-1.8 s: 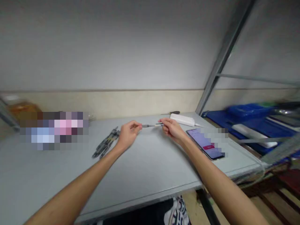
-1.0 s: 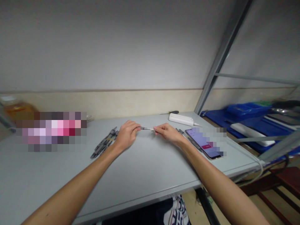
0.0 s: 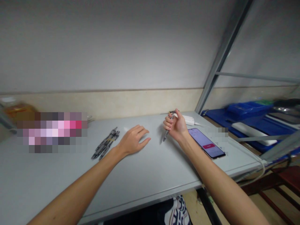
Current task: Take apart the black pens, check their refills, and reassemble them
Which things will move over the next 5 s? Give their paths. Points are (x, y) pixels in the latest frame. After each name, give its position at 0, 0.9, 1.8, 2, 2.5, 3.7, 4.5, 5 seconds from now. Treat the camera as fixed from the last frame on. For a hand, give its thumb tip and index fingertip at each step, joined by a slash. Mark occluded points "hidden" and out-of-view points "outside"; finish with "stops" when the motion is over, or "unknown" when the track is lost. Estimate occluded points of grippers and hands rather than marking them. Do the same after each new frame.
black click pen: (168, 128) (166, 127) (167, 127) (167, 128) (164, 129) (173, 138) (179, 141) (178, 141)
left hand: (149, 139)/(150, 134) (146, 137)/(145, 138) (143, 137)/(142, 140) (143, 137)/(142, 141) (143, 137)/(142, 140) (143, 137)/(142, 140) (143, 137)/(141, 140) (134, 131)/(133, 133)
right hand: (174, 108)/(172, 117) (171, 106)/(172, 118) (170, 106)/(173, 116) (169, 107)/(173, 117) (166, 110)/(162, 116) (168, 130)/(169, 122) (175, 133)/(174, 129) (178, 136)/(174, 132)

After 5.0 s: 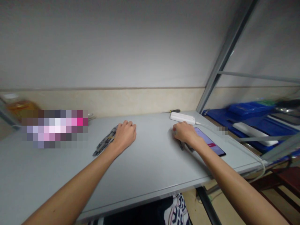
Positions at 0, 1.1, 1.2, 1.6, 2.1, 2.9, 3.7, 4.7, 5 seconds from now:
black click pen: hidden hidden hidden (113, 140) (117, 142) (150, 130) (150, 137) (150, 130) (149, 130)
left hand: (135, 130)/(134, 131) (123, 130)/(126, 129) (124, 129)/(126, 128) (126, 130)/(129, 129) (129, 132)/(134, 131) (146, 133)/(146, 130) (148, 132)/(147, 134) (146, 131)/(147, 131) (144, 128)/(143, 134)
right hand: (178, 135)/(174, 131) (155, 136)/(153, 135) (153, 137)/(151, 137) (149, 140)/(148, 141) (149, 141)/(148, 140) (152, 131)/(156, 134) (148, 141)/(155, 144) (151, 131)/(155, 131) (149, 132)/(153, 130)

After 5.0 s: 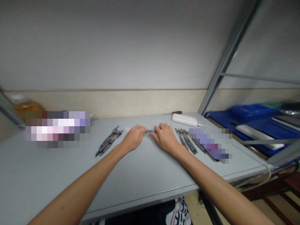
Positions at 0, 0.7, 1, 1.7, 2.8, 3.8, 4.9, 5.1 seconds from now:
black click pen: (150, 131) (150, 129) (149, 127) (150, 125) (149, 122) (148, 121) (150, 124) (151, 125)
left hand: (145, 130)/(145, 135) (144, 127)/(143, 128) (141, 124)/(141, 126) (140, 123)/(139, 125) (134, 118)/(133, 128) (132, 119)/(132, 128) (141, 122)/(140, 126) (141, 123)/(140, 125)
right hand: (151, 133)/(155, 131) (155, 131)/(155, 127) (156, 127)/(158, 133) (157, 124)/(157, 131) (161, 123)/(160, 121) (163, 121)/(163, 119) (159, 122)/(160, 130) (161, 119)/(160, 132)

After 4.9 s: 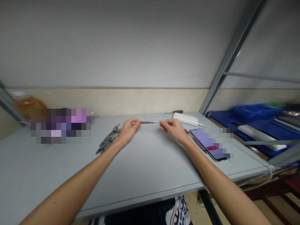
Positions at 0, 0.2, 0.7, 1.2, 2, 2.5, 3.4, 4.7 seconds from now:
black click pen: (151, 122) (152, 123) (151, 124) (151, 123) (152, 123) (151, 123) (154, 123) (163, 126)
left hand: (142, 121)/(141, 124) (142, 121)/(141, 123) (141, 121)/(140, 123) (141, 121)/(140, 123) (141, 121)/(139, 123) (141, 121)/(139, 123) (144, 122)/(142, 125) (150, 126)/(153, 132)
right hand: (160, 121)/(161, 129) (162, 118)/(161, 131) (162, 119)/(162, 130) (161, 119)/(160, 128) (159, 123)/(160, 128) (158, 125)/(158, 121) (162, 120)/(164, 126) (170, 107)/(165, 113)

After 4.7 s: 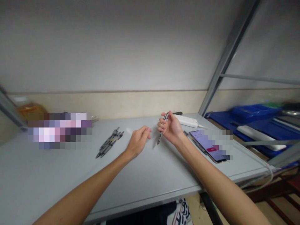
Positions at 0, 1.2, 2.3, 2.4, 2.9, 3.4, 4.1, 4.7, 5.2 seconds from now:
black click pen: (162, 129) (164, 125) (165, 133) (168, 136) (182, 145) (184, 146) hidden hidden hidden
left hand: (149, 129)/(152, 134) (142, 129)/(142, 135) (142, 135)/(143, 134) (142, 136)/(144, 136) (142, 137)/(145, 137) (142, 137)/(145, 138) (133, 134)/(134, 129) (125, 133)/(128, 132) (125, 132)/(129, 130)
right hand: (169, 110)/(164, 115) (168, 106)/(170, 114) (161, 121)/(159, 121) (160, 127)/(159, 129) (173, 135)/(175, 132) (176, 137)/(175, 132) (166, 135)/(166, 130) (158, 137)/(156, 136) (156, 139)/(154, 139)

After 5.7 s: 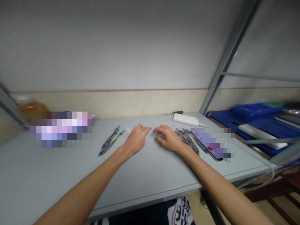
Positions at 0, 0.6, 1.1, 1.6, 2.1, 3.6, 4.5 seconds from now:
black click pen: (141, 135) (152, 130) (156, 133) (154, 137) (154, 137) (155, 134) (150, 127)
left hand: (143, 134)/(151, 131) (151, 133)/(151, 131) (153, 137)/(155, 136) (148, 136)/(148, 137) (148, 137)/(148, 140) (155, 138)/(156, 136) (144, 123)/(144, 125)
right hand: (157, 137)/(153, 133) (156, 131)/(157, 132) (157, 135)/(158, 135) (154, 139)/(157, 141) (155, 135)/(157, 139) (159, 133)/(160, 136) (157, 128)/(157, 131)

